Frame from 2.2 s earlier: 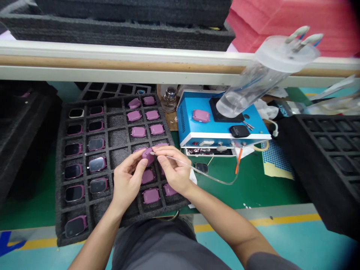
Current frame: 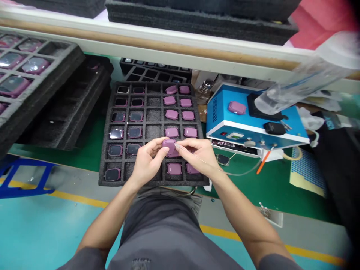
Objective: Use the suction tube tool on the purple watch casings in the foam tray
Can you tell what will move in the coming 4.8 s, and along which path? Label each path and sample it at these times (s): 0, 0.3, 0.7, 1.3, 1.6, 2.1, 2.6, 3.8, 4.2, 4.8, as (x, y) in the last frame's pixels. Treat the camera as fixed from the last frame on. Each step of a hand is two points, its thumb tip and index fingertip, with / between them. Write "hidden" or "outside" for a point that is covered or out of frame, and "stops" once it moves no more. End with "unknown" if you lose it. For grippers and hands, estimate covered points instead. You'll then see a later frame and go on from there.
purple watch casing: (170, 148) (160, 149) (132, 145) (150, 132) (158, 127) (160, 129) (165, 128) (172, 135) (161, 131) (146, 125)
purple watch casing: (172, 132) (172, 132) (173, 133) (175, 135) (175, 129) (176, 129) (172, 124) stops
clear suction tube with nozzle: (218, 170) (214, 168) (199, 138) (224, 161) (224, 166) (224, 164) (214, 159) (227, 162) (223, 162) (224, 149)
small white plug: hidden hidden (155, 134) (166, 131) (172, 130) (184, 128) hidden hidden hidden (162, 132)
left hand: (171, 147)/(170, 139) (164, 151)/(162, 145) (131, 144)/(130, 139) (172, 135)/(172, 132) (172, 128)/(171, 123) (175, 129)/(175, 126) (170, 125)/(168, 121) (175, 127)/(174, 132) unknown
right hand: (175, 147)/(172, 148) (168, 150)/(165, 153) (160, 132)/(158, 136) (182, 139)/(180, 138) (182, 135)/(179, 135) (182, 131)/(178, 132) (196, 134)/(195, 134) (174, 139)/(177, 136) (173, 143)/(181, 138) (242, 149)/(235, 155)

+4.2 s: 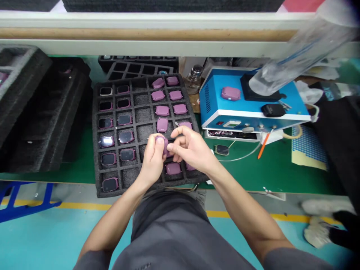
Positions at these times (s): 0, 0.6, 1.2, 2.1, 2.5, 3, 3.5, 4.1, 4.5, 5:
purple watch casing: (151, 136) (133, 132) (159, 126) (164, 129) (164, 129) (163, 130) (164, 127) stops
clear suction tube with nozzle: (221, 160) (221, 144) (213, 134) (206, 131) (207, 131) (206, 131) (210, 129) stops
right hand: (166, 147)/(174, 138) (240, 143)/(233, 149) (178, 124)/(174, 117) (177, 129)/(174, 126) (177, 129)/(174, 127) (177, 129)/(174, 128) (177, 124)/(172, 125) stops

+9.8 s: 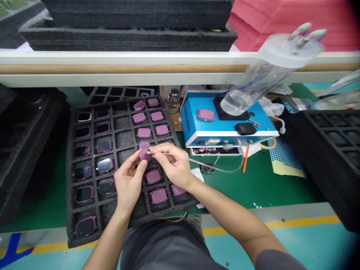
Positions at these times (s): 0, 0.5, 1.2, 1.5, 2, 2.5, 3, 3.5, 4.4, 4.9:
purple watch casing: (145, 154) (145, 155) (131, 194) (141, 208) (137, 209) stops
purple watch casing: (145, 146) (145, 146) (145, 146) (145, 146) (147, 146) (149, 147) (151, 148) (145, 154) (149, 157) hidden
clear suction tube with nozzle: (191, 159) (190, 159) (195, 171) (196, 177) (205, 168) (198, 174) (188, 181) (210, 190) (180, 168) (192, 153)
small white plug: hidden hidden (133, 170) (133, 170) (143, 165) (153, 159) (165, 152) (151, 163) hidden hidden
left hand: (148, 160)/(142, 150) (147, 160)/(142, 150) (127, 198)/(132, 186) (136, 213)/(142, 205) (101, 168)/(104, 153) (110, 148)/(113, 139) (151, 153)/(149, 147) (142, 150)/(145, 147) (144, 149)/(147, 149) unknown
right hand: (155, 154)/(151, 155) (155, 154)/(152, 155) (157, 162)/(157, 157) (149, 165)/(148, 160) (136, 166)/(133, 170) (134, 167)/(133, 170) (163, 152)/(167, 152) (152, 164)/(157, 162) (181, 165)/(191, 148) (216, 158)/(213, 159)

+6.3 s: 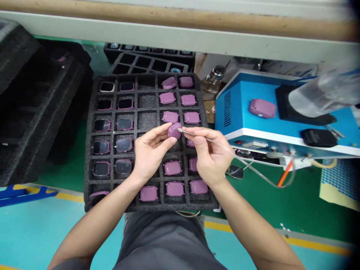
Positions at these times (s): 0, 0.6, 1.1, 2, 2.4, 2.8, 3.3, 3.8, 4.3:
clear suction tube with nozzle: (236, 157) (235, 154) (235, 154) (238, 152) stops

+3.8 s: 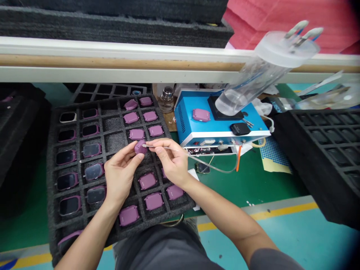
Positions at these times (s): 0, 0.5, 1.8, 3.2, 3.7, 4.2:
purple watch casing: (141, 147) (140, 148) (141, 148) outside (103, 269) outside
clear suction tube with nozzle: (190, 156) (189, 156) (189, 157) hidden (218, 177) (224, 184)
left hand: (147, 154)/(137, 142) (146, 154)/(137, 142) (146, 154)/(137, 142) outside outside/(96, 251) outside

